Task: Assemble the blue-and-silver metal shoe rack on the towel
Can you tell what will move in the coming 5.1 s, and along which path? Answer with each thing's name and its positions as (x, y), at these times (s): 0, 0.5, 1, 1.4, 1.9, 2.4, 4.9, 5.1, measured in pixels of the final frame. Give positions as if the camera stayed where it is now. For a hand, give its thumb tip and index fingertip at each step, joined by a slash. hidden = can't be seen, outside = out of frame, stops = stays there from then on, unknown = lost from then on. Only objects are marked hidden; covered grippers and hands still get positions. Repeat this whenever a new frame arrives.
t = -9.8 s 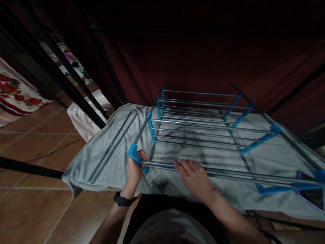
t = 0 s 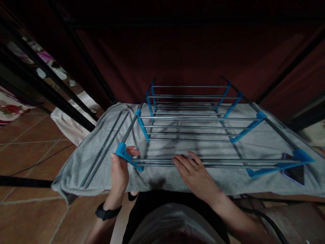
blue-and-silver metal shoe rack: (193, 129) (194, 125) (197, 129) (192, 130) (193, 130) (193, 130) (191, 120) (193, 120)
right hand: (182, 170)/(173, 161) (169, 162)/(167, 159) (164, 160)/(156, 156) (165, 159)/(153, 153) (168, 160)/(155, 153) (167, 161)/(156, 154) (308, 165)/outside (290, 159)/(292, 152)

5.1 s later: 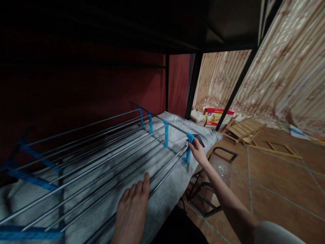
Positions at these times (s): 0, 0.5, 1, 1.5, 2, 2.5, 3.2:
blue-and-silver metal shoe rack: (113, 163) (114, 158) (115, 156) stops
left hand: (140, 192)/(147, 177) (135, 195)/(144, 179) (134, 196)/(145, 180) (135, 197)/(144, 181) stops

